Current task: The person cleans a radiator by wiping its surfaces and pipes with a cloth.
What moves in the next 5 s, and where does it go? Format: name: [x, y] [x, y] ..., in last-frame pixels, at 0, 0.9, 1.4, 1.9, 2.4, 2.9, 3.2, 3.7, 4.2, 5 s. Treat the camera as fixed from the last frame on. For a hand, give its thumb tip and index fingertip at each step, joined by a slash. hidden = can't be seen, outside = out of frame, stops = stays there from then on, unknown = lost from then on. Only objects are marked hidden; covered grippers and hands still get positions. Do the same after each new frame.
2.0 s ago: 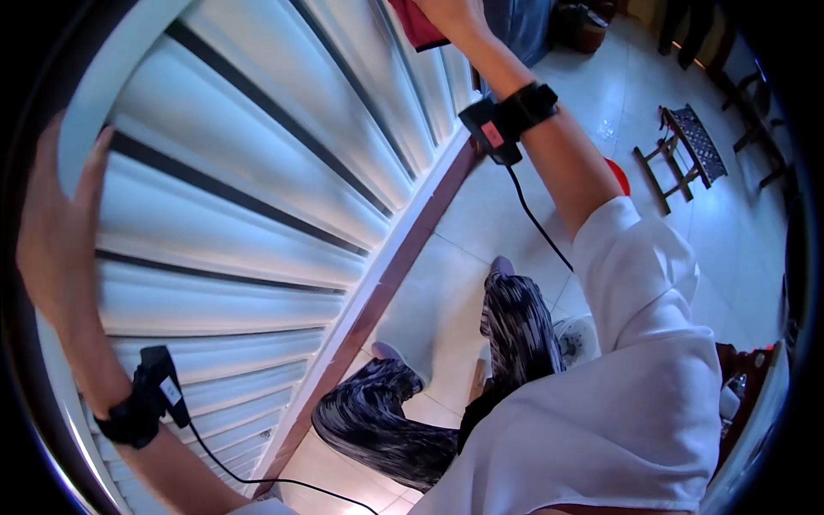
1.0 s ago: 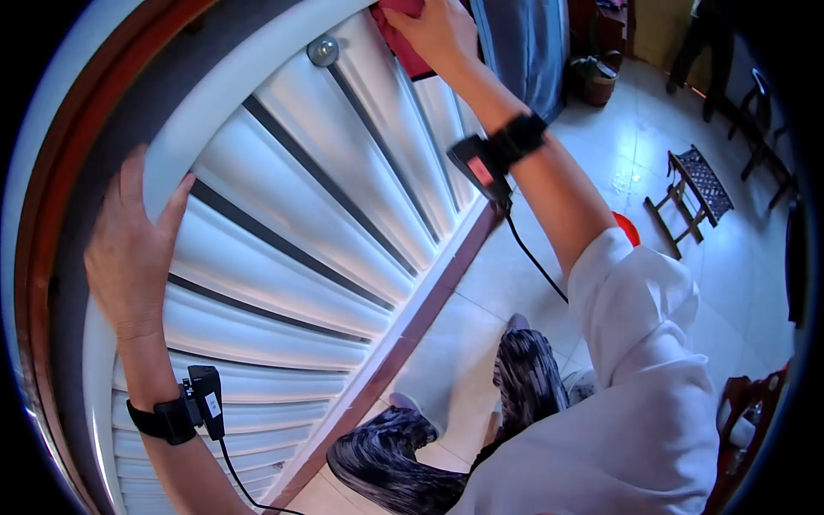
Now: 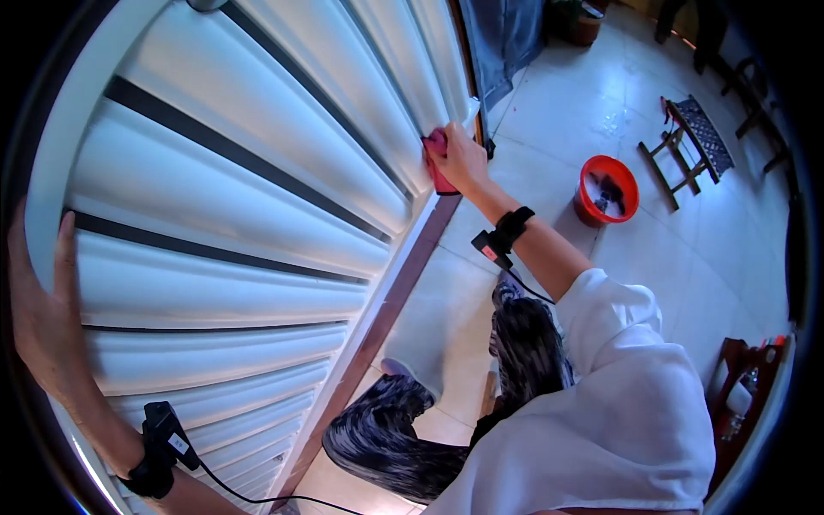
red cleaning cloth: [439, 164] [456, 133] [366, 44] [370, 110] [353, 68] outside outside [409, 165] [413, 175] [444, 95]
left hand: [74, 270]/[47, 221] [67, 228]/[32, 201] [62, 228]/[24, 212] unknown
right hand: [427, 144]/[445, 133] [454, 140]/[460, 133] [377, 43]/[375, 5] [382, 116]/[369, 85] [348, 59]/[367, 33] outside outside [402, 170]/[429, 144] [417, 175]/[425, 150] [437, 84]/[468, 65]

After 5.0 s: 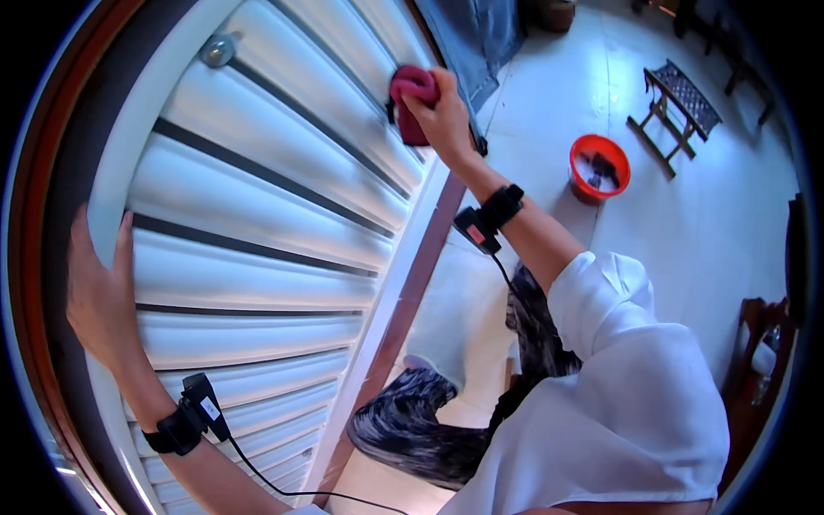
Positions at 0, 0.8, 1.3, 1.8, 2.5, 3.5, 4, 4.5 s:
red cleaning cloth: [411, 102] [418, 154] [417, 218] [339, 196] [269, 138] [347, 214] [403, 243] [313, 75]
left hand: [120, 226]/[85, 211] [131, 241]/[97, 216] [117, 246]/[97, 201] [122, 223]/[87, 234] [124, 223]/[88, 239] [121, 227]/[80, 230] stops
right hand: [403, 94]/[427, 74] [414, 143]/[421, 132] [412, 203]/[420, 198] [336, 195]/[332, 158] [253, 130]/[277, 102] [339, 214]/[352, 196] [392, 233]/[405, 214] [261, 63]/[290, 33]

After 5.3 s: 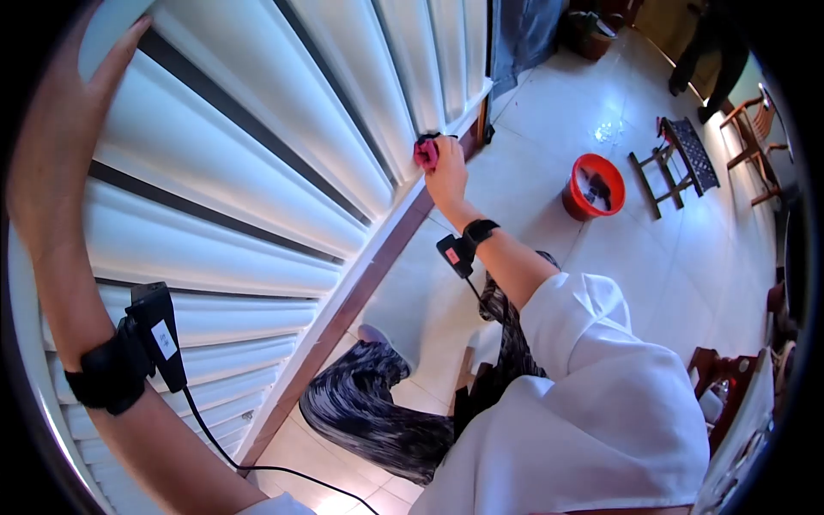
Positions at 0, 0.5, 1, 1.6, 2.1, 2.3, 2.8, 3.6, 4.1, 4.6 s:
red cleaning cloth: [426, 153] [431, 252] [421, 322] [411, 312] outside [324, 7] outside [390, 138] [441, 168] [409, 193]
right hand: [431, 161]/[434, 143] [455, 237]/[430, 233] [438, 341]/[421, 305] [432, 321]/[414, 321] outside [325, 60]/[319, 7] outside [374, 150]/[396, 131] [425, 174]/[438, 155] [417, 199]/[409, 176]

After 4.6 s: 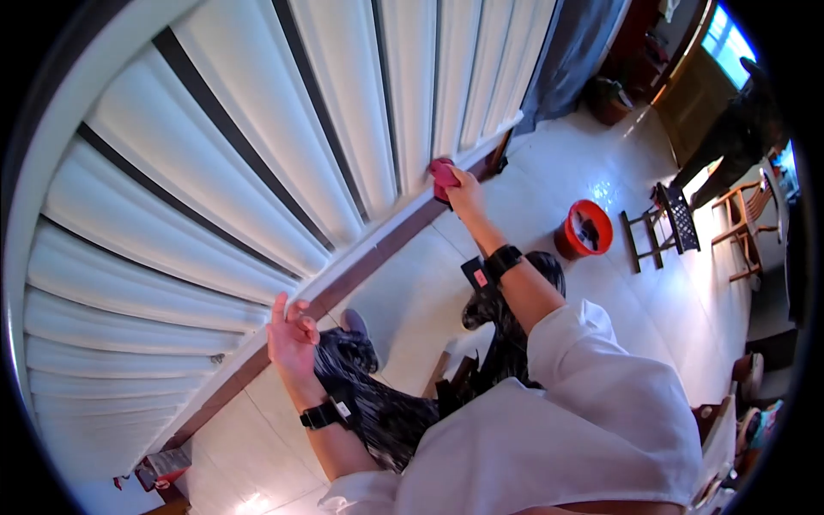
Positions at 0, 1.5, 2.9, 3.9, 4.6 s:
red cleaning cloth: [443, 178] [405, 36] [414, 147] [407, 153] [433, 191]
right hand: [448, 185]/[447, 164] [376, 70]/[390, 29] [402, 169]/[408, 140] [400, 158]/[412, 147] [428, 183]/[441, 171]

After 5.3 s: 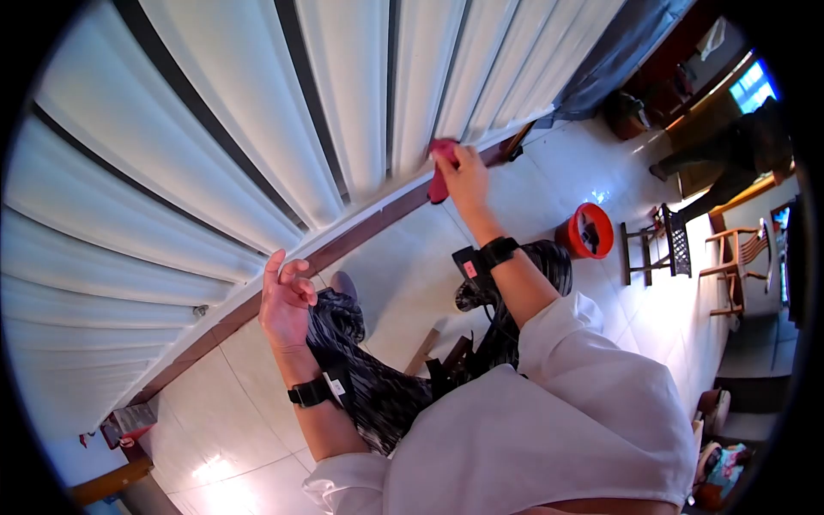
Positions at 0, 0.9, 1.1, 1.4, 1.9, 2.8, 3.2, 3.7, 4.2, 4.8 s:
red cleaning cloth: [442, 167] [472, 149] [455, 172] [457, 160] [468, 162] [466, 184] [444, 130] [440, 154] outside outside
right hand: [438, 157]/[449, 152] [468, 135]/[479, 137] [449, 157]/[464, 156] [461, 146]/[472, 144] [461, 154]/[474, 142] [469, 163]/[474, 158] [443, 135]/[450, 114] [439, 160]/[443, 137] outside outside

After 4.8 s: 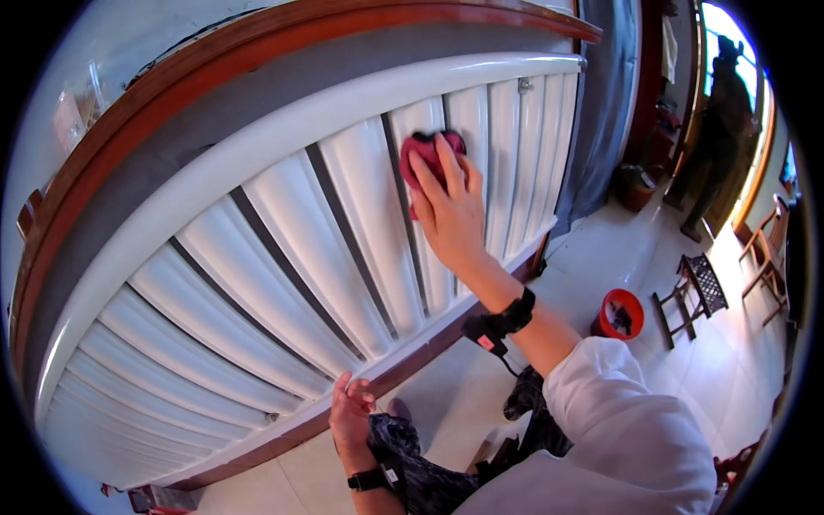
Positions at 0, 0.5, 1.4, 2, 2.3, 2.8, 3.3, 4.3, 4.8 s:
red cleaning cloth: [427, 161] [428, 182] [421, 182] [412, 161] [432, 195] [429, 178] [425, 152] [435, 194] [443, 314]
left hand: [336, 393]/[348, 373] [334, 394]/[345, 374] [336, 393]/[347, 373] [335, 397]/[346, 377] [333, 396]/[343, 375] [336, 393]/[347, 374] [337, 397]/[346, 376] [315, 419]/[319, 398] [309, 427]/[313, 411]
right hand: [421, 189]/[415, 159] [419, 203]/[415, 175] [401, 171]/[435, 151] [399, 151]/[422, 139] [414, 195]/[446, 177] [416, 160]/[451, 150] [412, 134]/[447, 125] [426, 178]/[448, 161] [439, 309]/[453, 299]

